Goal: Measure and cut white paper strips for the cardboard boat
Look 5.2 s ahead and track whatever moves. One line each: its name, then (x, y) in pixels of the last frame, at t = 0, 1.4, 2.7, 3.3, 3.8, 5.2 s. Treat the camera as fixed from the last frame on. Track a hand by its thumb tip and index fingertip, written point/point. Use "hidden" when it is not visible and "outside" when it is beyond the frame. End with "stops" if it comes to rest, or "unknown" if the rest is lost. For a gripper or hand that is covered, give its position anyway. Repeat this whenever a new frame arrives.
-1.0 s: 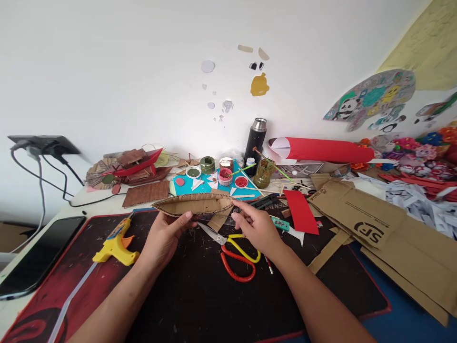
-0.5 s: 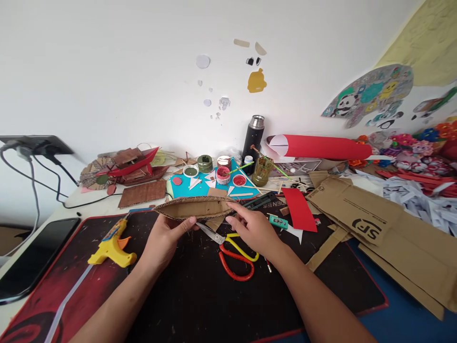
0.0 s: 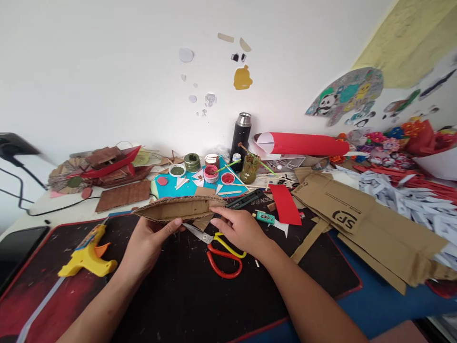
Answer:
cardboard boat hull: (180, 210) (185, 210) (192, 211) (193, 214) (192, 214) (187, 210)
left hand: (186, 217)/(179, 204) (185, 215)/(178, 208) (175, 212)/(178, 205) (175, 213)/(180, 200) (176, 215)/(180, 202) (168, 205)/(169, 203)
right hand: (213, 220)/(209, 209) (216, 217)/(212, 206) (221, 204)/(216, 200) (220, 207)/(215, 203) (217, 210)/(213, 203) (221, 204)/(216, 198)

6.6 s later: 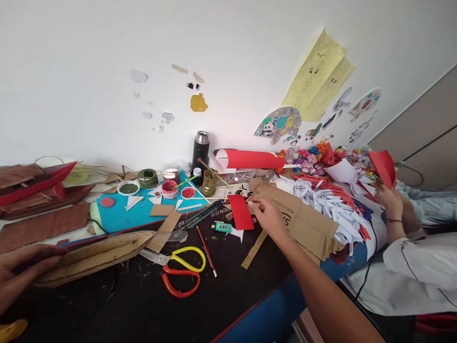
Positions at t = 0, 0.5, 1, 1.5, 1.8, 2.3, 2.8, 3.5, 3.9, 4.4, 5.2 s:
cardboard boat hull: hidden hidden hidden (141, 286) (130, 292) stops
small red corrugated paper rectangle: (241, 212) (237, 213) (245, 225) (182, 232) (141, 250) (110, 224) (115, 228) (53, 223) (118, 235) (94, 239) (94, 239)
clear plastic ruler: (177, 235) (177, 235) (177, 235) hidden hidden hidden (168, 245) (164, 218) (139, 241) (117, 245) (117, 240)
right hand: (249, 201)/(249, 203) (240, 211)/(246, 214) (250, 219)/(253, 229) (186, 230)/(194, 238) (145, 247)/(156, 252) (162, 239)/(169, 232) (162, 244)/(171, 236) (165, 225)/(175, 230) (156, 249)/(165, 251) (153, 244)/(165, 252) (155, 233)/(172, 246)

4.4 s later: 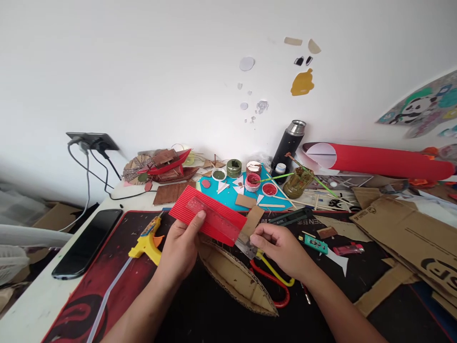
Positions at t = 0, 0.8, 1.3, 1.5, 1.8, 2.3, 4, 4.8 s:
small red corrugated paper rectangle: (208, 215) (209, 215) (212, 223) (213, 222) (213, 222) (213, 221) (203, 219) (334, 207)
clear plastic ruler: (221, 226) (222, 221) (224, 222) (224, 222) (224, 222) (223, 222) (255, 239) hidden
left hand: (205, 211)/(209, 210) (205, 213)/(211, 208) (197, 208)/(204, 200) (199, 208)/(205, 204) (199, 208)/(205, 205) (198, 206)/(204, 202) (194, 204)/(193, 201) (206, 215)/(213, 205)
right hand: (247, 236)/(255, 247) (254, 228)/(262, 244) (253, 228)/(263, 244) (251, 229)/(263, 246) (250, 229)/(261, 245) (248, 231)/(259, 247) (263, 241)/(262, 242) (375, 254)/(365, 277)

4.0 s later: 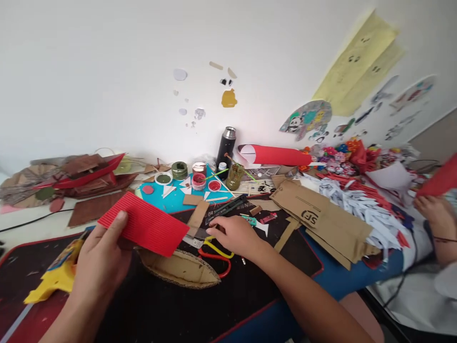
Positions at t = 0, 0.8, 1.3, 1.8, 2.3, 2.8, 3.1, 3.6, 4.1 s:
small red corrugated paper rectangle: (145, 224) (258, 190) (289, 190) (285, 191) stops
left hand: (130, 209)/(131, 208) (144, 215)/(155, 208) unknown
right hand: (209, 230)/(209, 230) (270, 212)/(270, 229) (281, 193)/(281, 199) (242, 196)/(239, 201) (196, 232)/(193, 228) (186, 232)/(182, 221) (191, 227)/(188, 216) (195, 224)/(190, 219) (189, 232)/(184, 228)

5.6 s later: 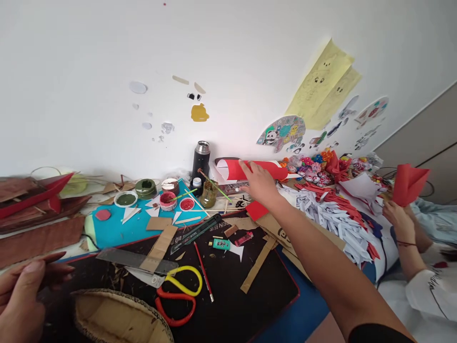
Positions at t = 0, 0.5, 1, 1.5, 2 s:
large red corrugated sheet with white back: (251, 170) (264, 160) (279, 143) (211, 243) (175, 318)
right hand: (242, 183)/(241, 161) (277, 162)/(271, 153) (328, 127)/(321, 119) (254, 140)/(245, 143) (227, 185)/(214, 186)

